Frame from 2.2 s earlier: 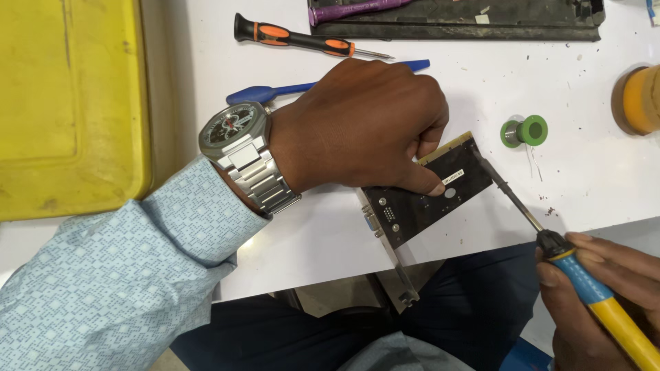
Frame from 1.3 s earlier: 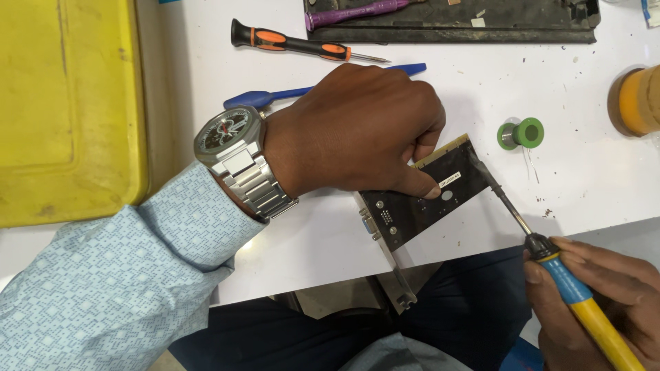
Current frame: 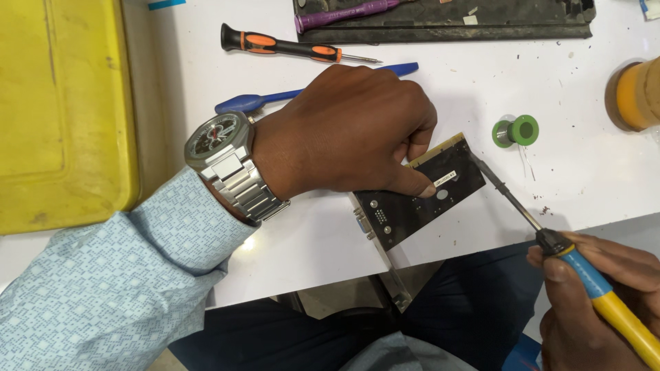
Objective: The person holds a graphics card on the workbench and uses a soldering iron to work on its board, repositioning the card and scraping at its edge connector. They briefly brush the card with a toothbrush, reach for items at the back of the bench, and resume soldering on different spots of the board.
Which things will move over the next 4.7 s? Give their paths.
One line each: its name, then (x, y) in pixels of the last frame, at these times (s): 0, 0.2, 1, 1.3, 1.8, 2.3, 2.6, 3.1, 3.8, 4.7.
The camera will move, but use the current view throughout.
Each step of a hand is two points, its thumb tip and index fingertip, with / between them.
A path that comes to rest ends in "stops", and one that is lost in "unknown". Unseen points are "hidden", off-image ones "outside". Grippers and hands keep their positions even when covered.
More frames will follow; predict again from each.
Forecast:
yellow and blue soldering iron: (569, 257) (565, 256) (569, 252) (563, 252) (556, 257) (545, 252) (547, 253) (562, 263) (581, 240) (562, 252)
right hand: (555, 267)/(574, 263) (552, 261)/(565, 260) (552, 244)/(562, 248) (546, 267)/(551, 269) (532, 254)/(558, 259) (533, 256)/(563, 248) (536, 265)/(560, 248) (545, 277)/(575, 256) (573, 245)/(596, 229) (554, 262)/(571, 244)

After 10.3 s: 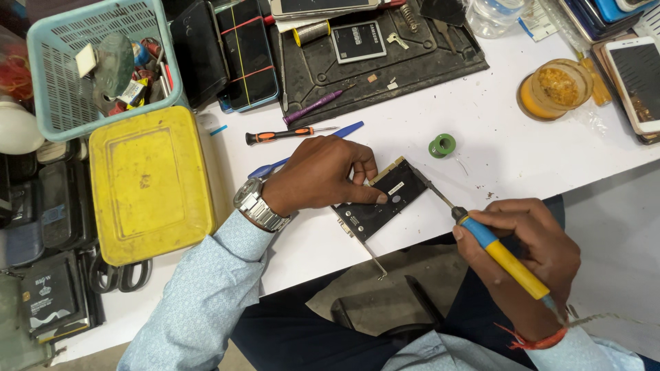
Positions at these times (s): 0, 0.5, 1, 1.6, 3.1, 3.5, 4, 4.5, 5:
yellow and blue soldering iron: (468, 224) (467, 226) (467, 226) (467, 227) (482, 220) (478, 218) (474, 223) (498, 220) (558, 166)
right hand: (464, 231)/(475, 215) (462, 232)/(478, 222) (459, 230)/(479, 222) (461, 231)/(478, 221) (480, 220)/(495, 217) (473, 222)/(489, 219) (472, 225)/(485, 222) (493, 223)/(509, 221) (591, 171)/(576, 170)

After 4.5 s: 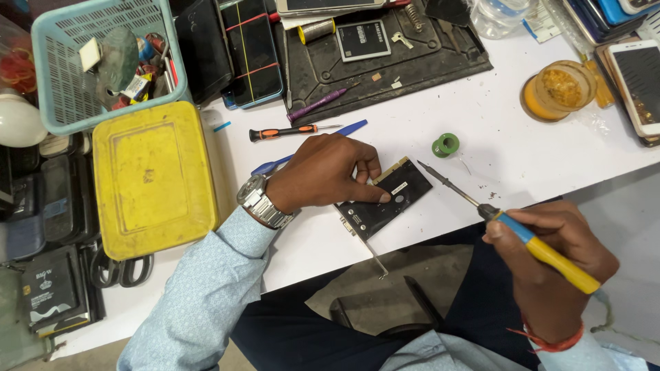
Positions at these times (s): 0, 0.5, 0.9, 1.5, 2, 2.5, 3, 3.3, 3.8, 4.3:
yellow and blue soldering iron: (501, 220) (560, 166) (520, 152) (524, 161) (516, 161) (511, 157) stops
black graphics card: (384, 201) (386, 200) (385, 199) (385, 200) (384, 199) (380, 201) (369, 218) (369, 218) (385, 200) (390, 200)
blue toothbrush: (306, 148) (306, 148) (306, 148) (306, 148) (306, 148) (306, 148) (306, 148) (383, 162) (526, 188) (441, 192)
left hand: (383, 205)/(368, 181) (384, 205)/(368, 183) (384, 206)/(368, 183) (383, 203)/(367, 182) (383, 203)/(369, 182) (386, 204)/(363, 184) (246, 83)/(282, 77) (234, 120)/(275, 94) (407, 173)/(374, 130) (405, 194)/(380, 172)
right hand: (496, 222)/(512, 221) (594, 172)/(579, 171) (580, 161)/(547, 164) (573, 175)/(534, 181) (521, 181)/(540, 169) (510, 189)/(540, 163) (427, 191)/(418, 175) (320, 155)/(319, 155) (530, 221)/(529, 184) (461, 224)/(444, 187)

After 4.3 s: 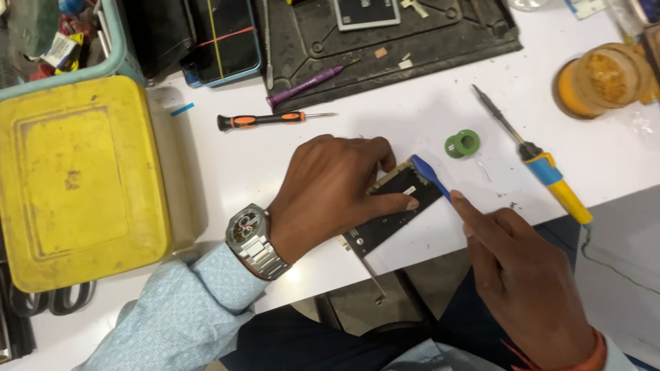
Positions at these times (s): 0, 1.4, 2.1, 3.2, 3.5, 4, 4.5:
blue toothbrush: (454, 202) (455, 204) (450, 202) (462, 206) (448, 196) (457, 203) (507, 203)
right hand: (475, 241)/(458, 196) (466, 238)/(459, 197) (462, 242)/(449, 189) (473, 242)/(464, 194) (459, 234)/(446, 182) (471, 238)/(462, 197) (509, 232)/(516, 198)

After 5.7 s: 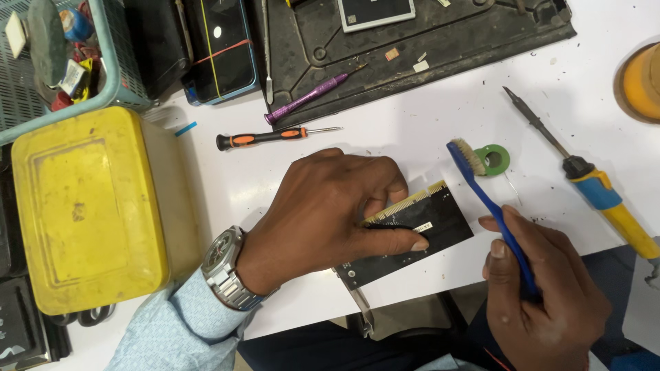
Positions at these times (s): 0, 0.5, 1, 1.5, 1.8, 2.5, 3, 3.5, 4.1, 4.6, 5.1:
yellow and blue soldering iron: (588, 180) (588, 180) (588, 180) (602, 176) (640, 260) (595, 275) (562, 271) (557, 268) (555, 268) (548, 273) (543, 269)
black graphics card: (404, 237) (394, 231) (391, 232) (391, 231) (378, 234) (375, 234) (375, 236) (375, 236) (375, 236) (373, 236) (376, 241)
blue toothbrush: (501, 221) (473, 210) (443, 183) stops
left hand: (421, 253)/(388, 206) (409, 244)/(382, 199) (407, 245)/(386, 197) (406, 243)/(384, 198) (394, 245)/(373, 200) (392, 247)/(368, 203) (392, 244)/(370, 203) (391, 246)/(367, 204) (391, 242)/(366, 203) (393, 243)/(366, 205) (396, 247)/(363, 212)
right hand: (497, 239)/(506, 209) (477, 241)/(484, 200) (569, 246)/(626, 217) (606, 230)/(634, 219) (620, 277)/(630, 264) (575, 274)/(594, 250) (570, 279)/(568, 241) (564, 278)/(563, 239) (562, 277)/(561, 242) (545, 289)/(556, 243) (543, 285)/(554, 251)

